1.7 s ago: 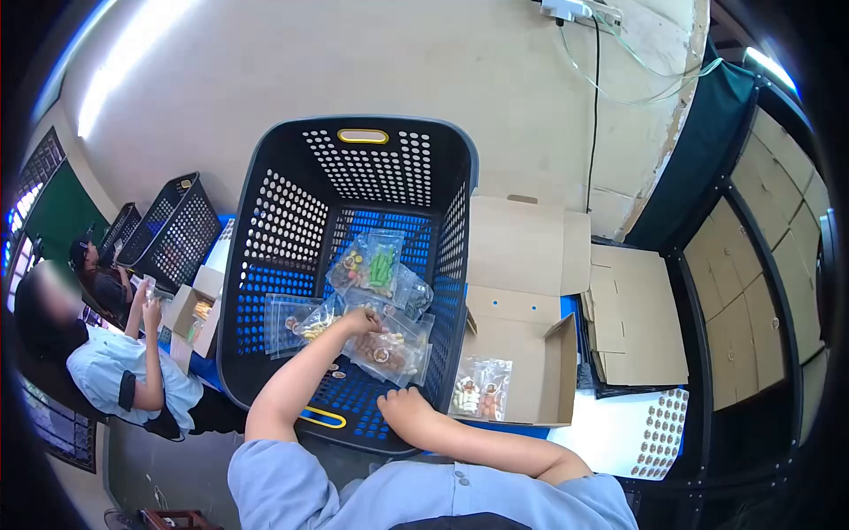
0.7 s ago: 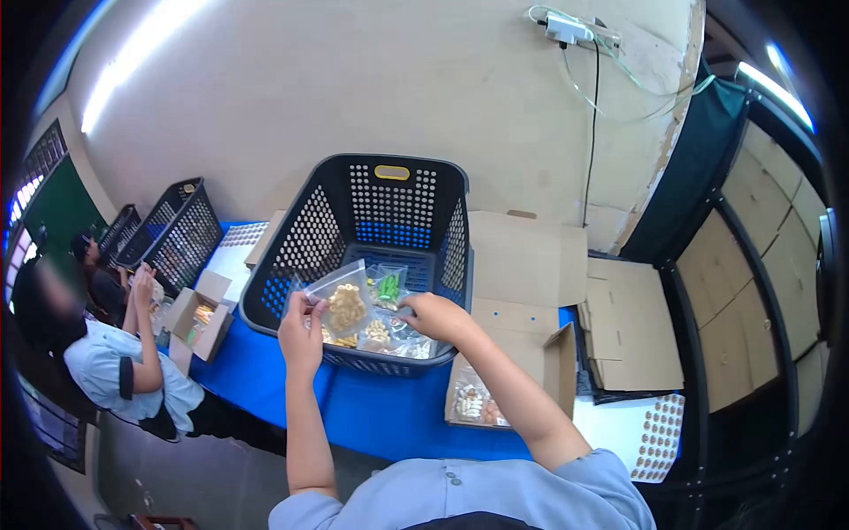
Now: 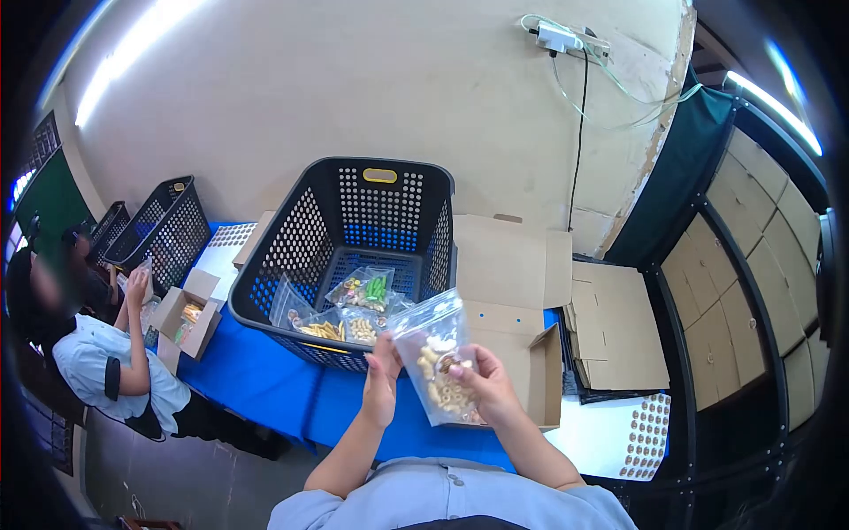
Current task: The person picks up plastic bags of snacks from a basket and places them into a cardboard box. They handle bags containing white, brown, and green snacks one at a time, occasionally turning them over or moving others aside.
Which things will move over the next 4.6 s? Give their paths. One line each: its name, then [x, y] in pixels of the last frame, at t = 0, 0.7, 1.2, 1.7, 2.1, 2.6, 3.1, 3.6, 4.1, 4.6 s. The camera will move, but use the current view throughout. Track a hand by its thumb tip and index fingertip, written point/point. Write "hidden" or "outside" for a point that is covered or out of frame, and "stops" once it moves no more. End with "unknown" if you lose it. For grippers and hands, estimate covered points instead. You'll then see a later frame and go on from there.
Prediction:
clear bag of pale cashew-like snacks: [438, 360] [339, 400] [394, 469] [507, 439] [570, 414] [558, 406] [549, 404] [540, 405] [540, 402] [551, 410]
left hand: [371, 348]/[395, 321] [330, 407]/[330, 389] [410, 479]/[391, 461] [509, 445]/[495, 429] [577, 425]/[569, 409] [568, 413]/[559, 400] [561, 409]/[551, 398] [542, 408]/[529, 394] [545, 407]/[532, 396] [560, 417]/[547, 401]
right hand: [453, 371]/[452, 354] [407, 390]/[398, 375] [414, 468]/[399, 460] [523, 454]/[505, 431] [577, 432]/[558, 414] [566, 410]/[547, 405] [558, 404]/[542, 408] [554, 402]/[543, 402] [555, 397]/[547, 393] [567, 395]/[556, 389]

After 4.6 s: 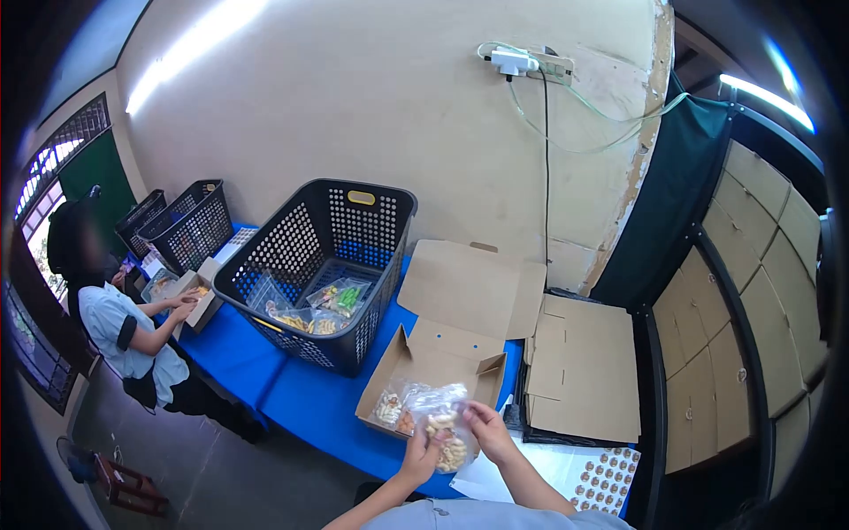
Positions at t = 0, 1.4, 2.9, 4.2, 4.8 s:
clear bag of pale cashew-like snacks: [442, 427] [434, 423] [429, 421] [380, 400] [382, 398]
left hand: [448, 435]/[444, 418] [440, 445]/[436, 422] [406, 440]/[399, 418] [385, 412]/[387, 389] [376, 417]/[390, 395]
right hand: [460, 415]/[455, 408] [442, 439]/[438, 422] [459, 412]/[450, 405] [387, 414]/[389, 394] [408, 377]/[403, 375]

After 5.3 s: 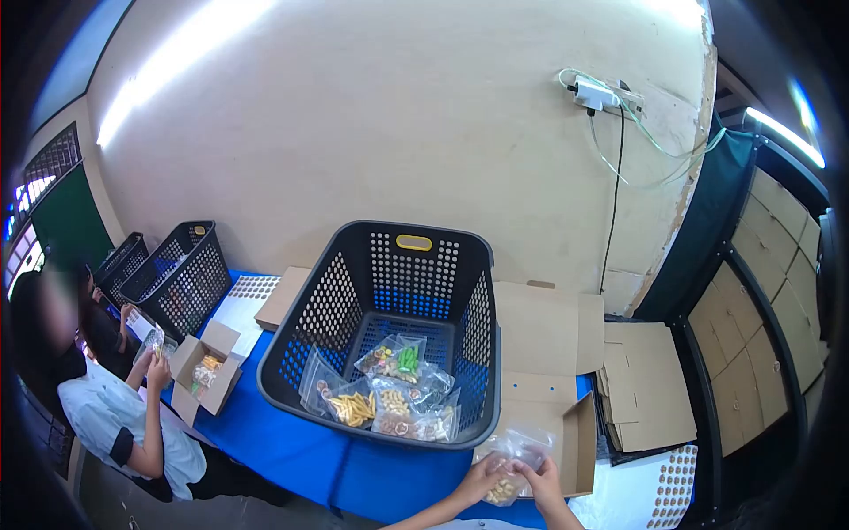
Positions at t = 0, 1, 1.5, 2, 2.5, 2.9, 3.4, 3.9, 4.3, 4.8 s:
clear bag of pale cashew-like snacks: [511, 466] [522, 460] [528, 497] [557, 487] [549, 491] [556, 478] [567, 481] [566, 479] [559, 503] [580, 491]
left hand: [506, 463]/[506, 458] [523, 471]/[523, 449] [520, 478]/[525, 475] [551, 512]/[555, 472] [545, 487]/[557, 479] [551, 483]/[550, 471] [568, 498]/[566, 469] [542, 475]/[537, 456] [556, 496]/[556, 477] [580, 503]/[578, 473]
right hand: [520, 462]/[524, 451] [528, 465]/[527, 448] [543, 475]/[535, 473] [566, 494]/[562, 473] [572, 478]/[563, 475] [595, 456]/[583, 447] [590, 453]/[580, 453] [585, 467]/[570, 463] [584, 480]/[589, 461] [599, 479]/[591, 468]

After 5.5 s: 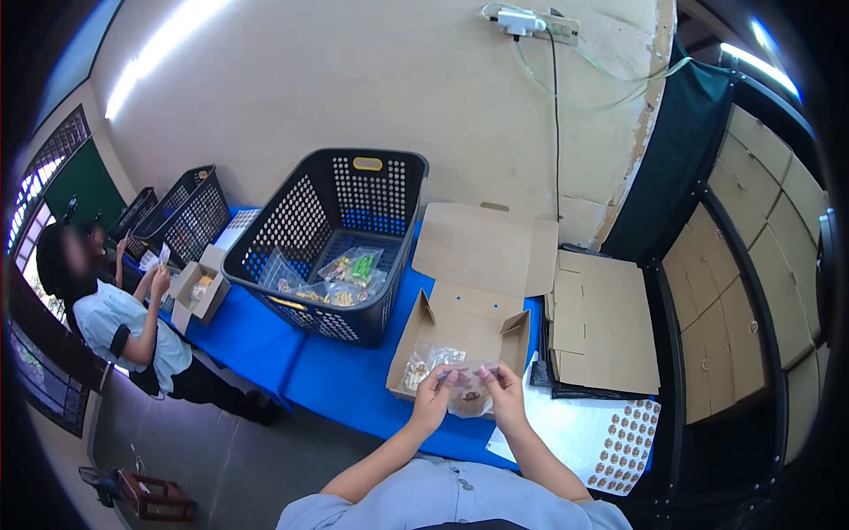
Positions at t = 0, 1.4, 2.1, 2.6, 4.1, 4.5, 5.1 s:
clear bag of pale cashew-like snacks: [467, 390] [312, 402] [333, 401] [399, 395] [480, 380] [466, 387] [458, 382]
left hand: [458, 374]/[464, 369] [308, 411]/[311, 407] [289, 387]/[292, 371] [385, 372]/[404, 375] [442, 390]/[446, 385] [436, 389]/[442, 384] [268, 257]/[277, 251]
right hand: [482, 371]/[476, 373] [317, 381]/[317, 381] [344, 392]/[342, 392] [406, 372]/[409, 361] [483, 385]/[509, 363] [471, 395]/[478, 395] [474, 365]/[493, 347]

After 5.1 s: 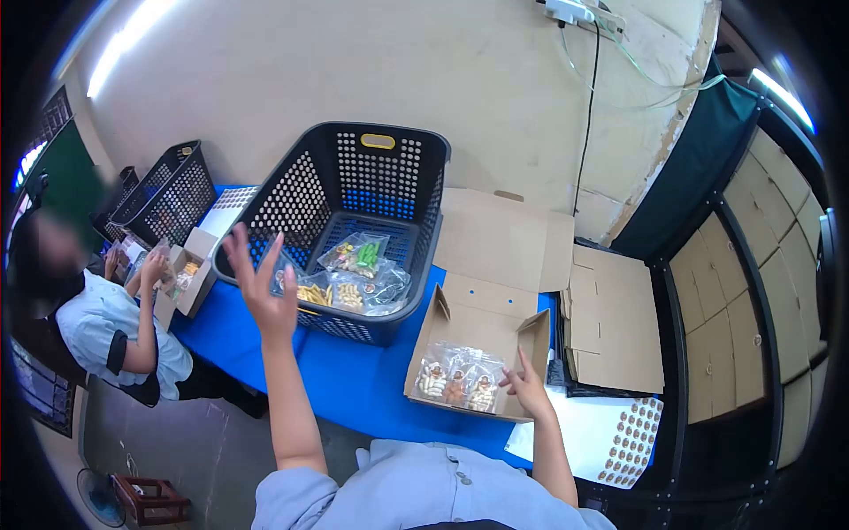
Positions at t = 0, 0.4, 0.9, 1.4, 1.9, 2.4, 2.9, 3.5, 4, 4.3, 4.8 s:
black perforated plastic basket: [340, 232] [335, 243] [340, 254] [350, 248] [350, 248] [347, 249] [336, 241] [343, 232] [320, 254] stops
clear bag of pale cashew-like snacks: [349, 291] [349, 291] [349, 291] [349, 291] [349, 291] [312, 278] [301, 192] [541, 308] [374, 268] [332, 262] [351, 276]
left hand: [283, 262]/[293, 252] [290, 348]/[294, 361] [306, 398]/[305, 396] [309, 388]/[310, 393] [314, 386]/[311, 391] [308, 377]/[311, 369] [304, 347]/[309, 334] [327, 289]/[324, 274] [311, 366]/[312, 348] [307, 369]/[305, 354] [299, 357]/[298, 346]
right hand: [504, 371]/[520, 350] [483, 361]/[497, 329] [271, 273]/[257, 250] [285, 311]/[281, 279] [344, 277]/[365, 280] [308, 265]/[313, 267] [292, 211]/[314, 194] [554, 341]/[566, 328] [398, 292]/[397, 266] [334, 249]/[339, 238] [350, 313]/[355, 302]

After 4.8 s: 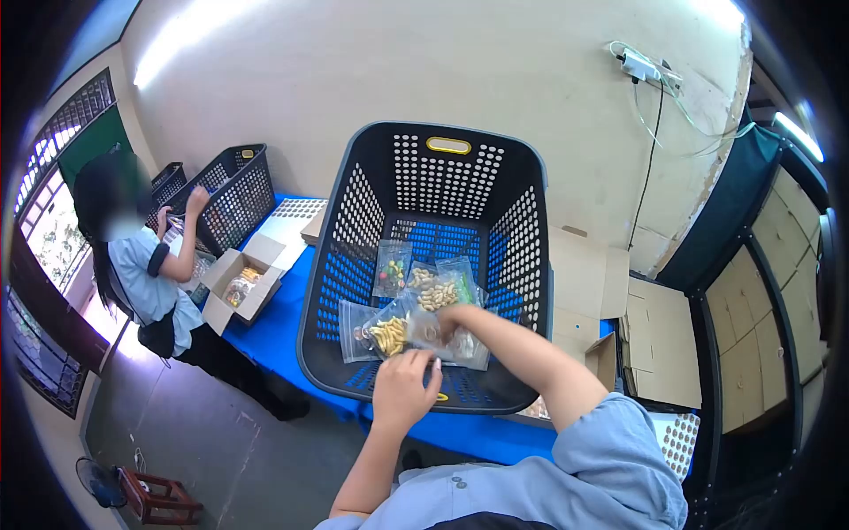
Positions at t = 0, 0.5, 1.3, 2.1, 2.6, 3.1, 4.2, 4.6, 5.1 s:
black perforated plastic basket: [427, 268] [434, 254] [458, 248] stops
clear bag of brown snacks: [430, 330] [527, 247] [560, 371] [561, 395] [567, 401] [560, 385] [567, 382] [562, 402] [554, 396]
left hand: [437, 366]/[431, 356] [432, 327]/[428, 330] [576, 369]/[573, 367] [576, 382]/[570, 376] [577, 393]/[575, 391] [581, 396]/[577, 360] [582, 382]/[579, 362] [575, 373]/[581, 365] [558, 379]/[552, 363]
right hand: [443, 330]/[447, 320] [566, 244]/[569, 235] [589, 366]/[602, 348] [589, 380]/[583, 373] [592, 392]/[584, 388] [583, 382]/[576, 366] [582, 380]/[590, 360] [593, 375]/[580, 371] [576, 383]/[573, 377]

